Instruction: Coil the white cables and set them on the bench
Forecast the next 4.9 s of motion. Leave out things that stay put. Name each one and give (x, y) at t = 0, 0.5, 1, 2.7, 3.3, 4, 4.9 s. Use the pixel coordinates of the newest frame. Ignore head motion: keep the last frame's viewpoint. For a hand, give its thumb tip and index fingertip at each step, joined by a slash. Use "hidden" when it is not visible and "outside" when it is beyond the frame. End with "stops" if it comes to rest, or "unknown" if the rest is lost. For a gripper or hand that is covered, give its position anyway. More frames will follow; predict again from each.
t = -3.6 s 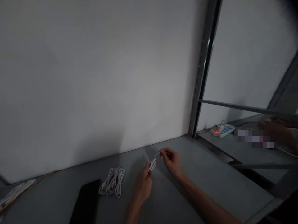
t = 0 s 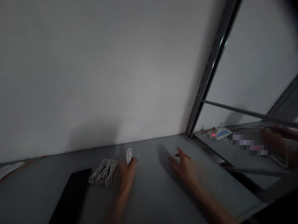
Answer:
white coiled cable: (129, 157) (135, 159) (133, 159) (147, 160) (147, 158) (146, 164) (146, 161)
left hand: (136, 160)/(137, 165) (143, 159)/(141, 163) unknown
right hand: (173, 156)/(178, 147) (146, 159)/(144, 155) (150, 157)/(150, 163) (147, 161)/(148, 165) (146, 162)/(146, 167) stops

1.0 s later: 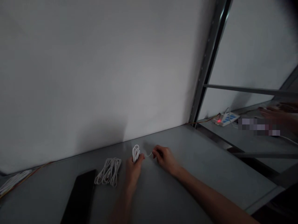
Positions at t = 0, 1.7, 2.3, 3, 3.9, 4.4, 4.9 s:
white coiled cable: (136, 154) (150, 155) (149, 152) (149, 159) (149, 155) stops
right hand: (153, 151)/(153, 157) (149, 155)/(151, 160) (149, 157)/(149, 161) (149, 157)/(151, 162) (149, 156)/(150, 162) (148, 155)/(151, 162) (149, 153)/(153, 161)

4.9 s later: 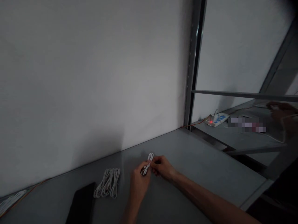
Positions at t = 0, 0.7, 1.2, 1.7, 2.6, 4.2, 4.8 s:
white coiled cable: (148, 164) (145, 164) (144, 166) (142, 172) (143, 171) (150, 161) (153, 164)
left hand: (151, 166)/(153, 166) (148, 165)/(149, 163) (147, 166)/(149, 165) (147, 170)/(149, 170) (150, 169)/(150, 170) (150, 170)/(153, 157) (147, 170)/(154, 159)
right hand: (147, 160)/(152, 168) (146, 164)/(151, 170) (150, 168)/(150, 172) (150, 171)/(143, 171) (151, 170)/(148, 174) unknown

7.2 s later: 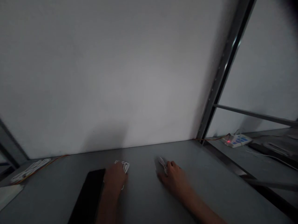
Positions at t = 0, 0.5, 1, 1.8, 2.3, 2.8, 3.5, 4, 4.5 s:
white coiled cable: (163, 164) (182, 157) stops
white coiled cable: (125, 172) (143, 168) (153, 173) (152, 172) (154, 173) (153, 170) (153, 172) (153, 171) (147, 171)
left hand: (124, 174)/(124, 172) (145, 167)/(142, 171) (156, 168)/(153, 171) (153, 169)/(152, 173) (158, 168)/(155, 171) unknown
right hand: (161, 171)/(164, 169) (160, 165)/(161, 168) (155, 173)/(155, 180) (157, 177)/(154, 179) (157, 171)/(159, 176) (155, 169)/(154, 173) (157, 172)/(155, 176) (159, 170)/(156, 173) (166, 166)/(162, 167)

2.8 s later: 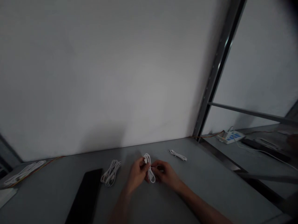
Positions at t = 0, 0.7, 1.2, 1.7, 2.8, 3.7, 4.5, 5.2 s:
right hand: (152, 167)/(151, 170) (154, 169)/(151, 173) (156, 168)/(153, 170) (163, 163)/(159, 165) (149, 175)/(148, 184) (151, 170)/(155, 169) (154, 169)/(156, 171) (155, 171)/(157, 171)

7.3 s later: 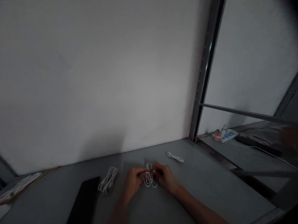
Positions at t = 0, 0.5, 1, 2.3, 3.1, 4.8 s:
left hand: (148, 173)/(151, 175) (141, 167)/(139, 171) (152, 174)/(149, 177) (155, 178)/(150, 173) (146, 173)/(142, 169) (146, 177)/(142, 173)
right hand: (155, 173)/(152, 176) (153, 171)/(154, 176) (151, 174)/(150, 178) (149, 170)/(155, 174) (153, 165)/(159, 169) (150, 182)/(145, 183)

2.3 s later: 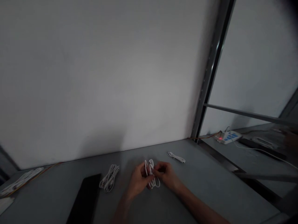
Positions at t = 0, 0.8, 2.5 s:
left hand: (156, 177)/(151, 172) (148, 172)/(144, 167) (147, 176)/(143, 172)
right hand: (151, 170)/(156, 173) (155, 164)/(161, 168) (151, 181)/(146, 182)

